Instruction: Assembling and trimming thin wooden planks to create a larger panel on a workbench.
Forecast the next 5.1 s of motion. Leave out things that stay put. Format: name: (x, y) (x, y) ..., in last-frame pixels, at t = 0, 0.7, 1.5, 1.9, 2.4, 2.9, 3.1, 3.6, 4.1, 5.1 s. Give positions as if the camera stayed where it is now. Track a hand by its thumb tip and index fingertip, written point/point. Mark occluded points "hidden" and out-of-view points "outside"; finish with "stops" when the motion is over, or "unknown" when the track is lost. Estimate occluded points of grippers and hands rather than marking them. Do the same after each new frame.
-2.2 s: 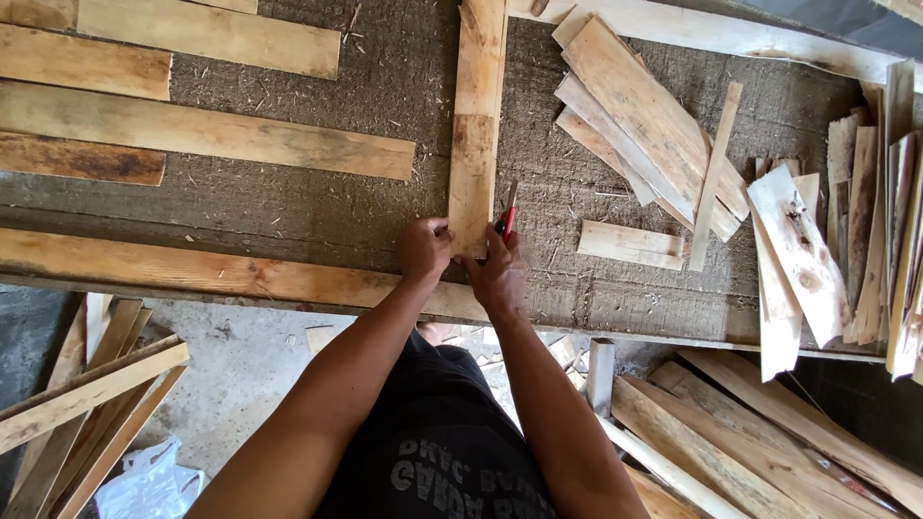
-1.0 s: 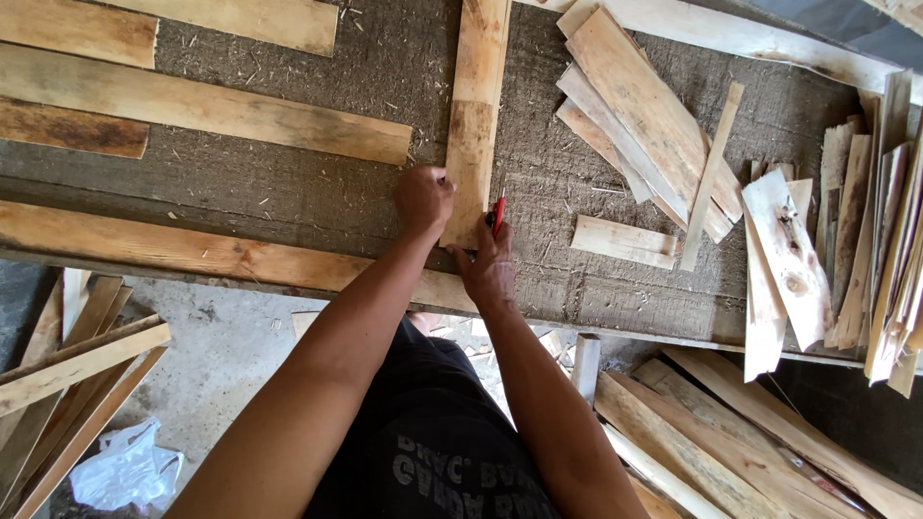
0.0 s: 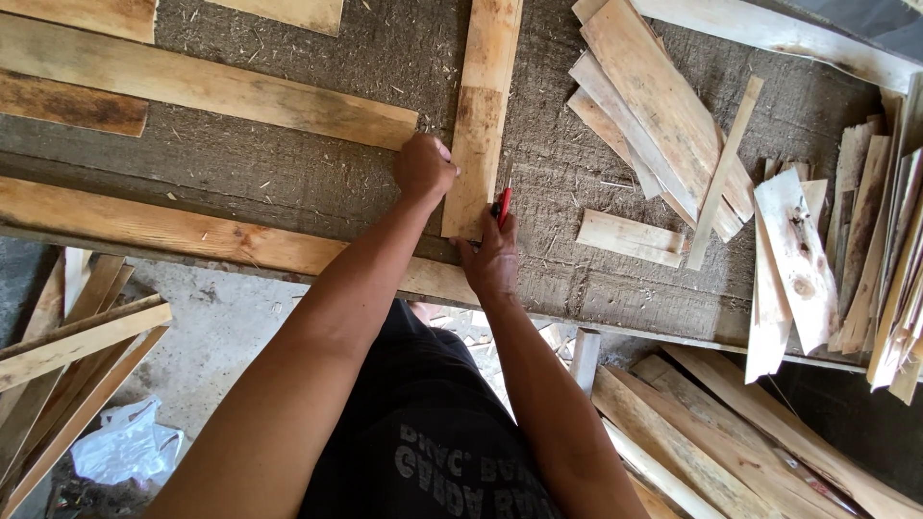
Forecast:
red utility knife: (503, 203) (500, 202) (499, 201) (498, 202) (502, 198) (502, 198) (502, 200) (503, 198) (503, 202) (502, 163)
left hand: (455, 168)/(445, 160) (457, 169)/(444, 146) (448, 141)/(453, 152) (460, 171)/(480, 154) (468, 184)/(473, 140) (473, 194)/(471, 139) (471, 193)/(473, 139) (452, 182)/(469, 135) (470, 158)/(467, 137) (466, 201)/(485, 143)
right hand: (451, 243)/(488, 208) (456, 245)/(484, 213) (453, 245)/(482, 211) (453, 244)/(484, 208) (458, 243)/(487, 209) (460, 243)/(488, 206) (462, 241)/(488, 205) (466, 241)/(489, 209) (464, 244)/(487, 211) (515, 204)/(517, 145)

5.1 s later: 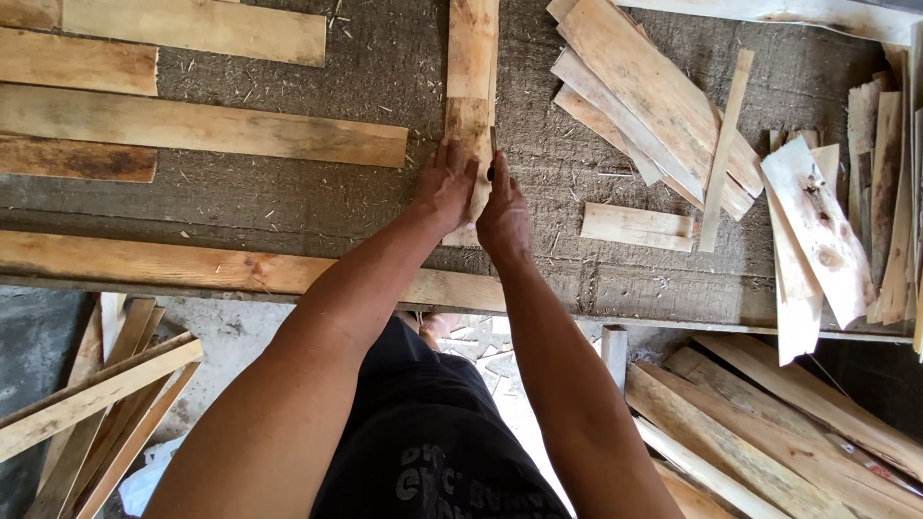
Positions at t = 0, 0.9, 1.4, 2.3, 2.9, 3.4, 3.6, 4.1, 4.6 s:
red utility knife: (492, 170) (487, 163) (484, 178) (485, 216) (484, 235) (485, 255) (490, 263) (496, 278) (580, 208)
left hand: (460, 210)/(474, 152) (463, 205)/(476, 150) (465, 216)/(475, 151) (470, 223)/(478, 149) (471, 221)/(477, 152) (475, 228)/(476, 152) (467, 222)/(478, 152) (469, 224)/(478, 153) (475, 215)/(470, 146)
right hand: (509, 208)/(503, 151) (508, 194)/(500, 148) (504, 203)/(497, 168) (502, 235)/(498, 206) (509, 262)/(497, 223) (506, 286)/(496, 241) (509, 296)/(497, 249) (509, 310)/(495, 267) (558, 253)/(562, 198)

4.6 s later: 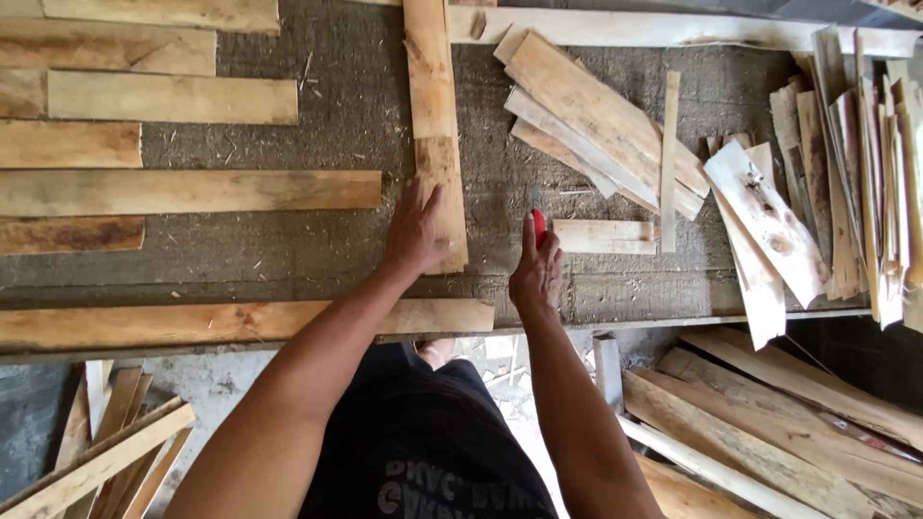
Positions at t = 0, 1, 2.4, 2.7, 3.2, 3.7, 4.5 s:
long knotted wooden plank: (434, 115) (431, 102) (424, 123) (409, 123) (422, 103) (386, 108) (293, 114)
short wooden slat: (448, 203) (445, 187) (608, 213) stops
thin wood strip: hidden hidden hidden (418, 48) (453, 46) (570, 103) (572, 81)
left hand: (450, 244)/(437, 181) (428, 218)/(422, 215) (433, 240)/(435, 230) (429, 249)/(436, 236) (428, 228)/(425, 220) (412, 230)/(410, 224) (384, 196)/(367, 171)
right hand: (533, 269)/(529, 217) (435, 259)/(471, 209) (499, 199)/(494, 195) (450, 195)/(443, 201) (467, 204)/(460, 204) (479, 215)/(473, 221) (494, 241)/(485, 246)

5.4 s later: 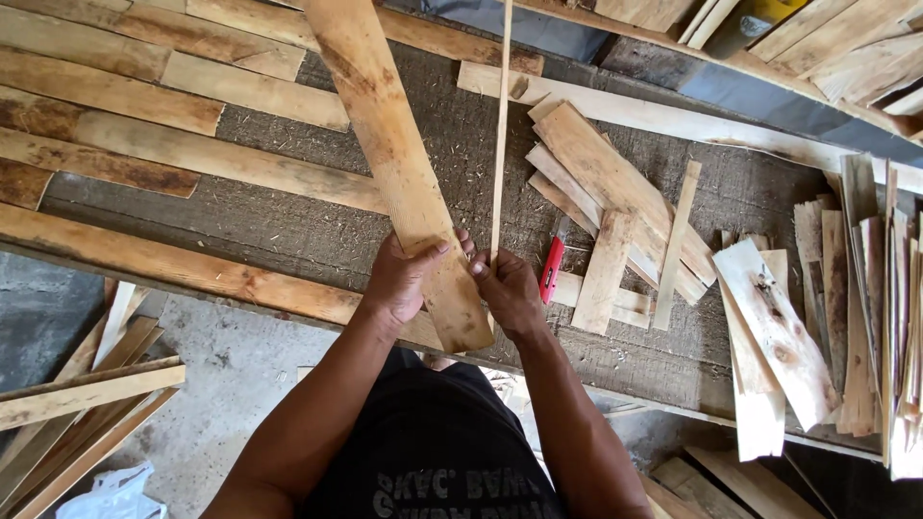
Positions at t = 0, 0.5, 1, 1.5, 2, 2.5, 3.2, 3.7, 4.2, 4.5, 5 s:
long knotted wooden plank: (392, 151) (398, 152) (474, 173) (371, 194) (318, 203) (278, 228) (182, 229) (221, 236) (223, 237) stops
thin wood strip: (502, 144) (496, 143) (572, 125) (632, 299) (642, 461) (619, 411) hidden hidden hidden hidden hidden
left hand: (449, 245)/(450, 228) (440, 237)/(436, 230) (479, 291)/(480, 277) (416, 254)/(416, 242) (388, 249)/(380, 232) (380, 269)/(371, 256) (321, 253)/(329, 246) (218, 253)/(223, 250) (216, 253)/(224, 257) (216, 248)/(224, 254) (200, 248)/(204, 254)
right hand: (470, 264)/(471, 272) (469, 267)/(465, 266) (529, 156)/(523, 165) (606, 313)/(599, 310) (588, 434)/(586, 433) (521, 401)/(522, 413) (337, 303)/(332, 243) (348, 286)/(344, 240) (354, 281)/(347, 237) stops

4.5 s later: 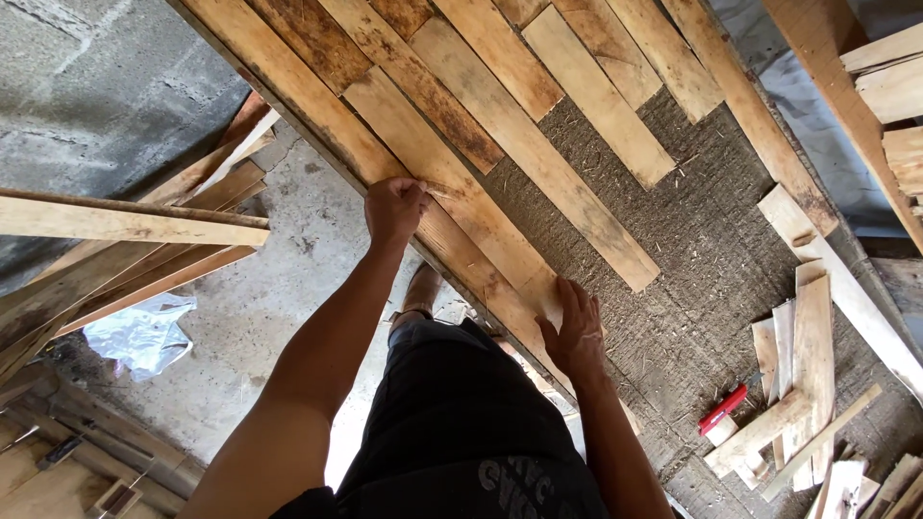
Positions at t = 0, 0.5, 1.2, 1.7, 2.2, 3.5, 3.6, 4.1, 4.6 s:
long knotted wooden plank: (456, 193) (455, 194) (460, 190) (469, 195) (481, 198) (469, 207) (469, 208) (460, 203) (460, 203)
left hand: (424, 182)/(425, 190) (410, 171)/(409, 179) (391, 114)/(370, 74) (396, 106)/(374, 68) (411, 108)/(390, 71) (382, 110)/(361, 72) (381, 109)/(359, 72) (358, 151)/(321, 116) (304, 47)/(275, 7)
right hand: (538, 320)/(562, 279) (537, 318)/(561, 275) (542, 312)/(567, 274) (597, 311)/(613, 298) (612, 333)/(605, 334) (594, 331)/(582, 336) (598, 331)/(585, 336) (618, 339)/(608, 340) (537, 234)/(541, 229)

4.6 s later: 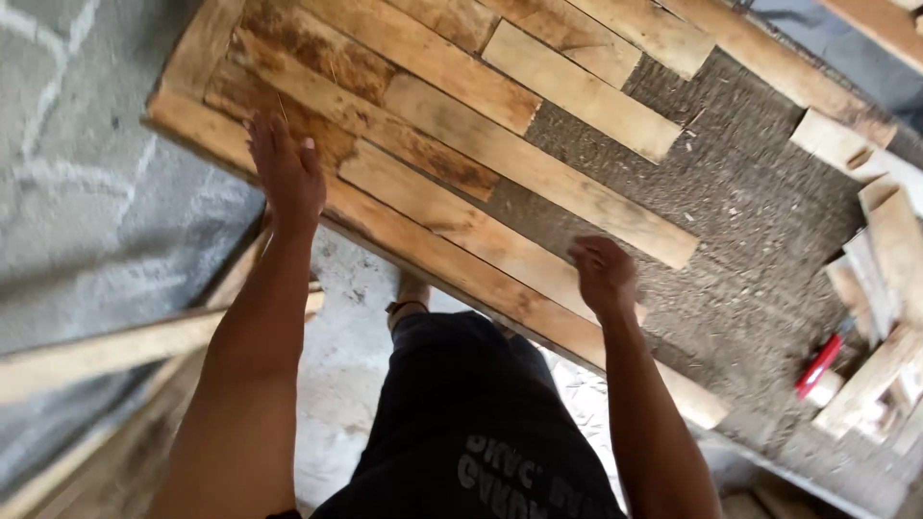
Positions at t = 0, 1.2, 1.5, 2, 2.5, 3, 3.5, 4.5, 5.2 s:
dark-stained wooden plank: (358, 118) (369, 112) (371, 111) (367, 108) (370, 108) (372, 110) (364, 99) (350, 45) (350, 45)
left hand: (309, 143)/(274, 117) (321, 88)/(285, 57) (322, 87)/(286, 55) (320, 84)/(287, 53) (321, 85)/(287, 52) (322, 84)/(290, 50) (318, 87)/(284, 54) (323, 86)/(283, 45) (409, 130)/(406, 99)
right hand: (575, 248)/(577, 241) (502, 198)/(512, 201) (501, 199)/(512, 202) (496, 200)/(508, 202) (499, 202)/(510, 203) (529, 207)/(530, 203) (501, 197)/(511, 197) (547, 202)/(565, 190) (554, 206)/(569, 165)

